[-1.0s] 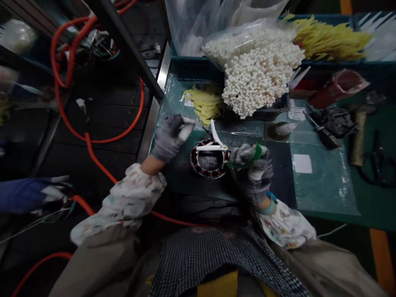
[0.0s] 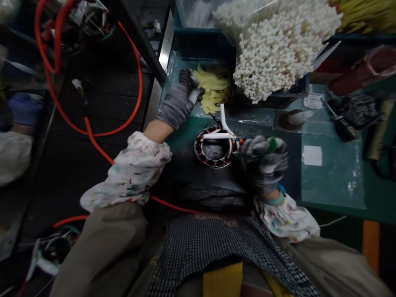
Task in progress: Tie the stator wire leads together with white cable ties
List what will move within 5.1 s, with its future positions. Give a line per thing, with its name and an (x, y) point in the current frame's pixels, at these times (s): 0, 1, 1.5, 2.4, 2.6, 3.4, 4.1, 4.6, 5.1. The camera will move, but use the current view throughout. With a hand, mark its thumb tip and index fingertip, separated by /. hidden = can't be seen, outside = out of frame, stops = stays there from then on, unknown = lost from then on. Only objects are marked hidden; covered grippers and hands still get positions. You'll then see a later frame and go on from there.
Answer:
stator with white sleeved leads and orange cable: (215, 147) (217, 147) (212, 145) (214, 158) (214, 162) (215, 164) (223, 166) (230, 162) (235, 161)
curved green circuit board: (251, 153) (267, 149) (216, 153) hidden hidden hidden hidden (222, 179) (228, 179)
curved yellow insulation piece: (198, 83) (222, 160) hidden hidden hidden hidden hidden hidden hidden
left hand: (198, 92)/(199, 79) (211, 169)/(221, 159) (203, 168)/(214, 166) (210, 183)/(223, 144) (204, 182)/(213, 143) (209, 179)/(213, 145) (221, 188)/(222, 149) (233, 178)/(228, 144) (233, 179)/(235, 147)

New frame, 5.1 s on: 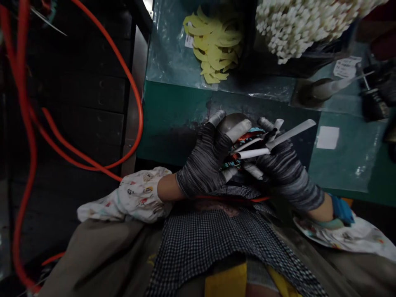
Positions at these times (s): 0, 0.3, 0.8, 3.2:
stator with white sleeved leads and orange cable: (243, 144) (244, 146) (220, 129) (211, 121)
curved green circuit board: (233, 164) (233, 165) (222, 155) hidden
left hand: (239, 165)/(247, 127) (240, 166)/(250, 128) (218, 149)/(218, 98) (220, 146)/(215, 145)
right hand: (243, 158)/(244, 139) (241, 163)/(240, 142) (225, 137)/(221, 127) unknown

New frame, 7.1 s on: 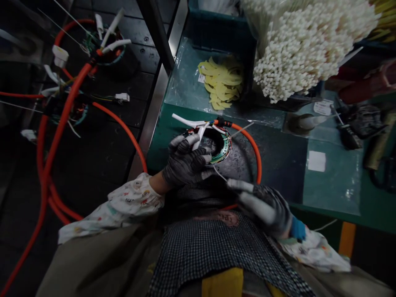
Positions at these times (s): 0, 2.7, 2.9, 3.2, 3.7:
stator with white sleeved leads and orange cable: (212, 144) (210, 144) (210, 138) (218, 160) (219, 163)
small white glue bottle: (309, 122) (321, 126) (260, 165) (234, 188) (237, 188)
curved green circuit board: (223, 152) (219, 152) (219, 148) (227, 172) (229, 173)
white cable tie: (220, 174) (211, 172) (209, 167) (221, 199) (224, 200)
left hand: (209, 171)/(209, 160) (208, 136)/(209, 123) (206, 138)/(208, 122) (214, 172)/(219, 152) (217, 174)/(224, 153)
right hand: (228, 190)/(220, 185) (318, 121)/(319, 123) (259, 165)/(260, 155) (226, 188)/(220, 179) (233, 185)/(229, 176)

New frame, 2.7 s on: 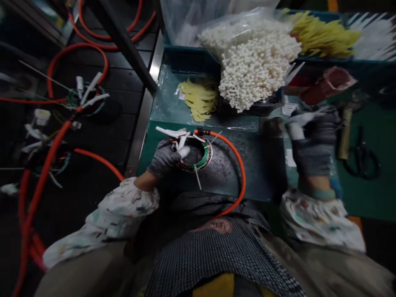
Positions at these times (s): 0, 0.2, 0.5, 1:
stator with white sleeved leads and orange cable: (194, 152) (194, 147) (199, 166) (201, 169)
small white glue bottle: (286, 125) (238, 166) (219, 191) (219, 191)
curved green circuit board: (204, 158) (203, 155) (208, 176) (210, 177)
white cable tie: (198, 178) (195, 174) (205, 203) (208, 203)
left hand: (191, 145)/(191, 133) (189, 147)/(190, 133) (198, 178)/(198, 158) (200, 179)/(203, 159)
right hand: (283, 122)/(285, 123) (238, 166)/(238, 157) (213, 193)/(206, 184) (216, 188)/(213, 180)

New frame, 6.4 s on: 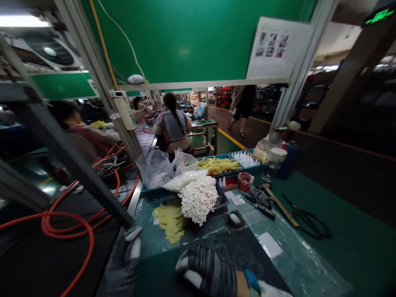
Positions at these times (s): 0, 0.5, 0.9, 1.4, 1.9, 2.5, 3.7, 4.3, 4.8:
left hand: (138, 239)/(138, 232) (132, 244)/(132, 239) (128, 247)/(127, 242) (125, 248)/(126, 244) (129, 244)/(131, 242) (133, 243)/(133, 242) (134, 245)/(136, 242) (138, 241)/(138, 242) (138, 243)/(139, 242)
right hand: (185, 278)/(174, 274) (187, 282)/(176, 277) (184, 296)/(170, 285) outside/(171, 282) unknown

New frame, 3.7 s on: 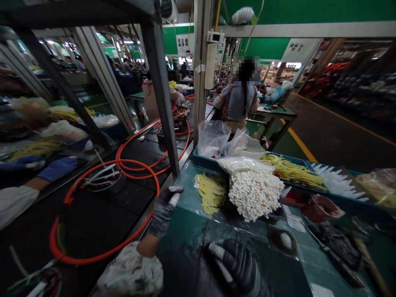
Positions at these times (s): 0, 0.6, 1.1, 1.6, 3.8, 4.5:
stator with white sleeved leads and orange cable: (168, 132) (168, 132) (168, 132) (168, 132) hidden (164, 289)
right hand: (222, 260)/(210, 247) (221, 258)/(209, 246) (222, 258)/(210, 248) (222, 258)/(209, 248) (210, 266)/(198, 257) outside

